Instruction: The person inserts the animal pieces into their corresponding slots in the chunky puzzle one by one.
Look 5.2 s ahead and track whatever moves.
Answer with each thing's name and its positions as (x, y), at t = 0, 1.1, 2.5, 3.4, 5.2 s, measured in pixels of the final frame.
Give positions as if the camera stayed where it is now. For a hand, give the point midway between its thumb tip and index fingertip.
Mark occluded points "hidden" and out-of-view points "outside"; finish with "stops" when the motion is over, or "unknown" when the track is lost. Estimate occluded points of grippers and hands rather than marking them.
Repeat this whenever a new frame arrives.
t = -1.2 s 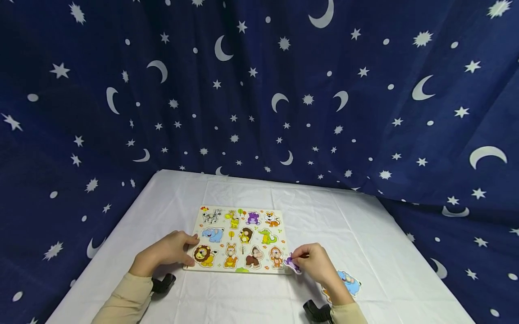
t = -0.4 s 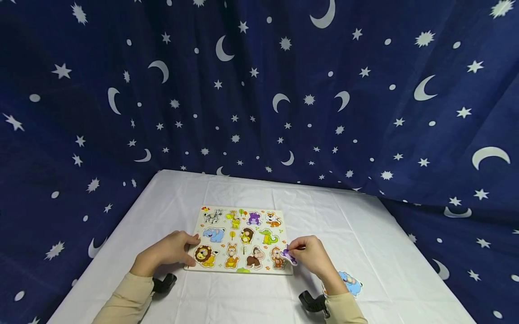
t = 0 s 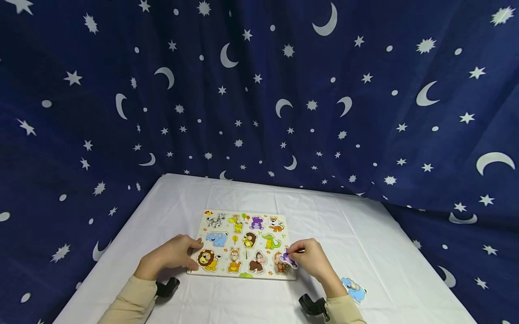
purple hippo puzzle piece: (288, 259) (280, 253) (269, 242) (266, 237) hidden
right hand: (295, 259) (285, 253) (275, 244) (271, 238) unknown

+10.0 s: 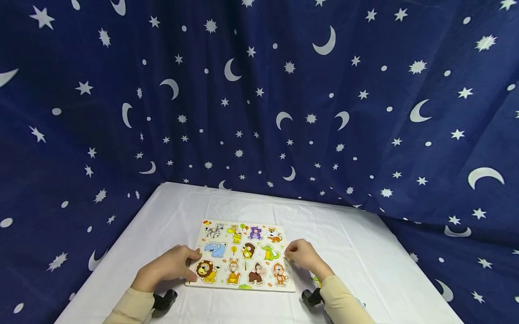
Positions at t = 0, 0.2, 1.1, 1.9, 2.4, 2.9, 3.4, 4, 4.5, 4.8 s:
green crocodile puzzle piece: (316, 281) (316, 281) (316, 281) (316, 281) (324, 281) (322, 281) (320, 278) (316, 275) (311, 272) (310, 271)
right hand: (291, 259) (295, 263) (316, 270) (328, 285) (329, 288) (330, 288) (328, 285) (323, 282) (320, 279) (318, 277)

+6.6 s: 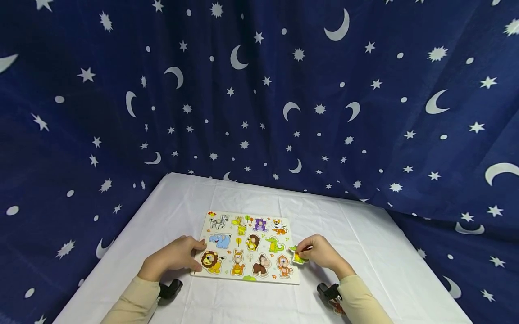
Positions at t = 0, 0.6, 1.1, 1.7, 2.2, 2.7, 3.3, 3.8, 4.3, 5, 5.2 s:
green crocodile puzzle piece: (298, 257) (288, 250) (283, 248) (276, 246) stops
right hand: (305, 259) (295, 252) (290, 249) (282, 247) (279, 246) (279, 247) (279, 247) (279, 246) (289, 247) (303, 261) (307, 265)

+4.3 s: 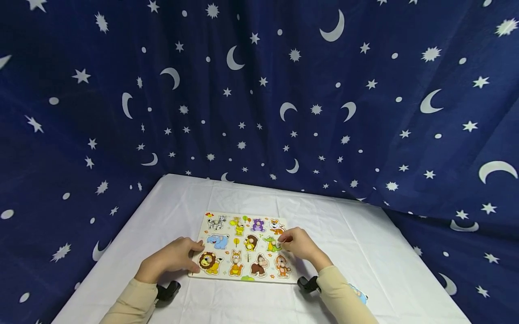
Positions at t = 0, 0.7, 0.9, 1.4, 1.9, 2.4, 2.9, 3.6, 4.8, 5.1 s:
orange tiger puzzle piece: hidden (336, 301) (336, 301) (336, 301) (336, 301) (336, 301) (336, 300) (334, 296) (317, 269) (314, 265)
right hand: (287, 247) (300, 260) (305, 264) (317, 275) (329, 283) (336, 293) (338, 302) (339, 299) (322, 271) (318, 267)

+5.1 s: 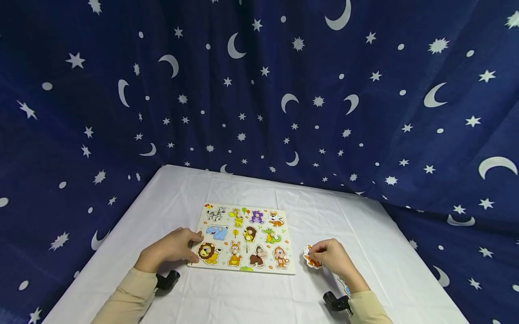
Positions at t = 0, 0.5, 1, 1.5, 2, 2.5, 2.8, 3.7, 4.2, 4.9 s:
orange tiger puzzle piece: (312, 257) (303, 248) (297, 239) (293, 234) (291, 230) (285, 226) (283, 225) (281, 221) stops
right hand: (317, 259) (306, 251) (301, 241) (297, 237) (294, 232) (288, 227) (286, 226) (284, 222) stops

